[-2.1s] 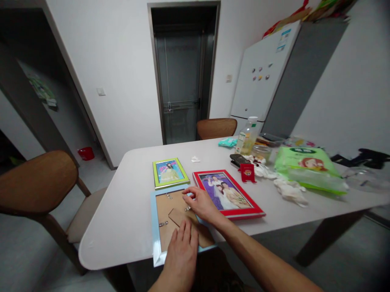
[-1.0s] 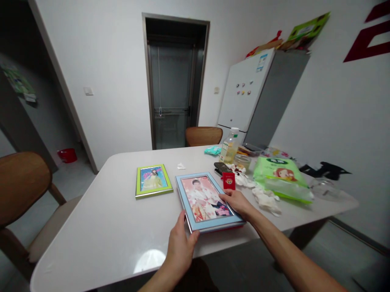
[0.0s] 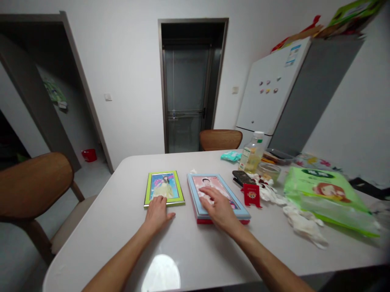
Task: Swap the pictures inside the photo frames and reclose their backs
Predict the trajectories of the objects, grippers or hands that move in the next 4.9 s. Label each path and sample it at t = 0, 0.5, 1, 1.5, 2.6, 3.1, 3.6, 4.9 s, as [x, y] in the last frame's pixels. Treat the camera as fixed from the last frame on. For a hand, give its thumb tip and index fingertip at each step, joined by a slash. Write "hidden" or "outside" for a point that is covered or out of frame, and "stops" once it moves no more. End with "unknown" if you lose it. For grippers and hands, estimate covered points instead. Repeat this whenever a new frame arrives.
lime green photo frame: [164, 187] [157, 241] [126, 234] [143, 235] [147, 238] [150, 239] stops
brown backing board with stand: hidden hidden [141, 229] [151, 229] [155, 230] [159, 233] [159, 229] [160, 228]
photo of a girl in a yellow dress with beige reverse: [164, 187] [158, 238] hidden hidden hidden hidden hidden hidden
left hand: [173, 212]/[169, 201] outside/[161, 274] [121, 254]/[107, 227] [122, 273]/[115, 249] [132, 282]/[134, 269] [131, 282]/[135, 258] [132, 284]/[136, 256] [133, 283]/[137, 253]
right hand: [203, 198]/[198, 190] [182, 234]/[177, 223] [152, 231]/[151, 215] [150, 247]/[148, 235] [147, 248]/[143, 244] [168, 223]/[166, 227] [134, 235]/[136, 236] [148, 238]/[151, 224]

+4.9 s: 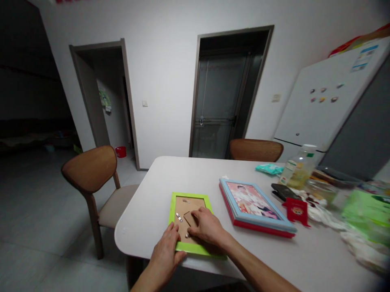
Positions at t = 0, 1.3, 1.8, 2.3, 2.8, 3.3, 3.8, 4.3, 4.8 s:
lime green photo frame: [194, 224] [196, 223] [211, 219] [207, 222] [204, 224] stops
brown backing board with stand: [193, 221] [151, 219] [148, 217] stops
photo of a girl in a yellow dress with beige reverse: hidden [200, 221] [260, 227] [300, 216] [186, 215] [181, 217] [185, 209] [200, 210] [207, 217]
left hand: [181, 253]/[182, 232] [140, 219]/[140, 217] unknown
right hand: [190, 223]/[191, 213] [213, 223]/[212, 212] [217, 212]/[221, 194] unknown

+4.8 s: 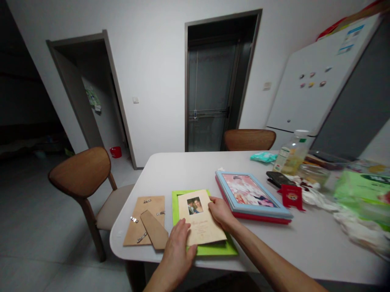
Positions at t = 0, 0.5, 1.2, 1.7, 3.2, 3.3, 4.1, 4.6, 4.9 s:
lime green photo frame: [200, 221] [200, 221] [200, 221] [200, 221] [190, 216] stops
brown backing board with stand: [146, 221] [146, 221] [146, 219] [167, 207] [191, 214] [190, 215] [191, 217] stops
left hand: [192, 246]/[191, 225] [194, 250]/[194, 232] [136, 259]/[137, 237] [161, 232]/[163, 211] [184, 251]/[187, 240] [184, 250]/[187, 239] [183, 250]/[184, 238] stops
right hand: [210, 205]/[202, 200] [207, 207]/[208, 207] [151, 245]/[151, 228] [188, 227]/[179, 213] [197, 235]/[192, 237] [194, 234]/[190, 238] [204, 214]/[201, 215] [202, 209]/[201, 213] [203, 208]/[202, 214]

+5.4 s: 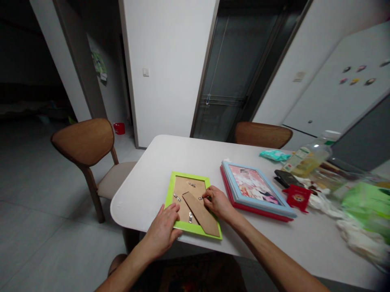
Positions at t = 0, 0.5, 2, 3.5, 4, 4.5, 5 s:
light blue photo frame: [254, 187] [254, 187] [254, 187] [254, 187] [254, 187] [231, 197] [195, 182]
red photo frame: [258, 213] [258, 213] [258, 213] [258, 213] [258, 213] [230, 201] [194, 186]
lime green photo frame: [191, 203] [191, 203] [192, 203] [232, 174] [257, 180] [230, 174] [193, 163]
photo of a girl in a yellow dress with beige reverse: hidden hidden hidden [232, 173] [255, 179] [229, 173] [193, 163]
left hand: [179, 231]/[182, 223] [178, 232]/[181, 224] [178, 233]/[181, 222] [237, 185]/[218, 166] [245, 191]/[239, 179] [213, 193]/[206, 172] [178, 182]/[173, 164]
right hand: [206, 199]/[202, 200] [207, 199]/[203, 200] [189, 180]/[187, 183] [247, 182]/[240, 174] [279, 183]/[275, 176] [250, 181]/[242, 176] [212, 163]/[211, 161]

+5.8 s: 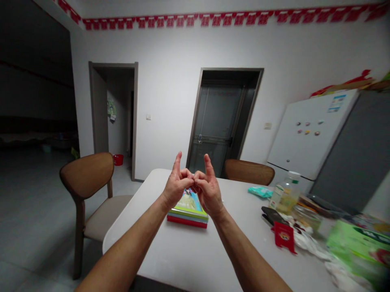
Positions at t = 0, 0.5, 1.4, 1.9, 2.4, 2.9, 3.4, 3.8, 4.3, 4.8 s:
lime green photo frame: [188, 204] [188, 204] [184, 201] [161, 200] [191, 268] [193, 267] [190, 258] stops
brown backing board with stand: hidden hidden hidden [163, 204] [191, 268] [193, 267] [190, 258] [190, 257] stops
left hand: [196, 182]/[181, 154] [167, 160]/[178, 180] [188, 215]/[193, 206] [151, 211]/[148, 205] outside/[164, 254] outside/[168, 263] outside/[166, 255] outside/[170, 248] stops
right hand: [195, 180]/[205, 157] [208, 161]/[203, 181] [199, 219]/[194, 209] [184, 215]/[180, 212] [208, 247]/[203, 241] [210, 247]/[206, 241] [207, 247]/[204, 236] [205, 244]/[201, 242] [171, 249]/[172, 252] [172, 243]/[172, 247]

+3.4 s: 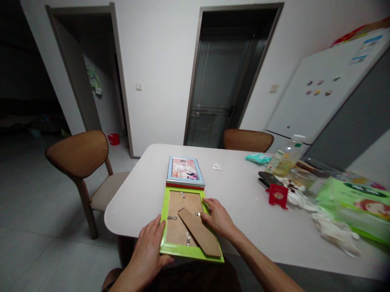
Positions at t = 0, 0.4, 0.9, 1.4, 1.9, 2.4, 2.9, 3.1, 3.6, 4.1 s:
brown backing board with stand: [188, 221] [188, 221] [187, 219] [187, 219] [187, 222] [186, 220] [187, 220] [187, 220] [166, 211] [140, 212]
photo of a girl in a yellow dress with beige reverse: hidden hidden hidden hidden hidden hidden hidden hidden [192, 203] [189, 221]
left hand: [168, 259]/[166, 222] [172, 259]/[168, 215] [172, 258]/[168, 216] [173, 260]/[167, 217] [173, 261]/[166, 217] [173, 259]/[166, 217] [173, 260]/[166, 217] [174, 261]/[166, 216] [154, 210]/[157, 210] [129, 209]/[126, 208]
right hand: [204, 211]/[201, 201] [202, 209]/[199, 207] [170, 216]/[171, 218] [171, 210]/[171, 214] [182, 197]/[179, 197] [192, 242]/[184, 237] [186, 232]/[183, 220] [190, 228]/[185, 217] [180, 220]/[177, 207] [207, 217]/[206, 202]

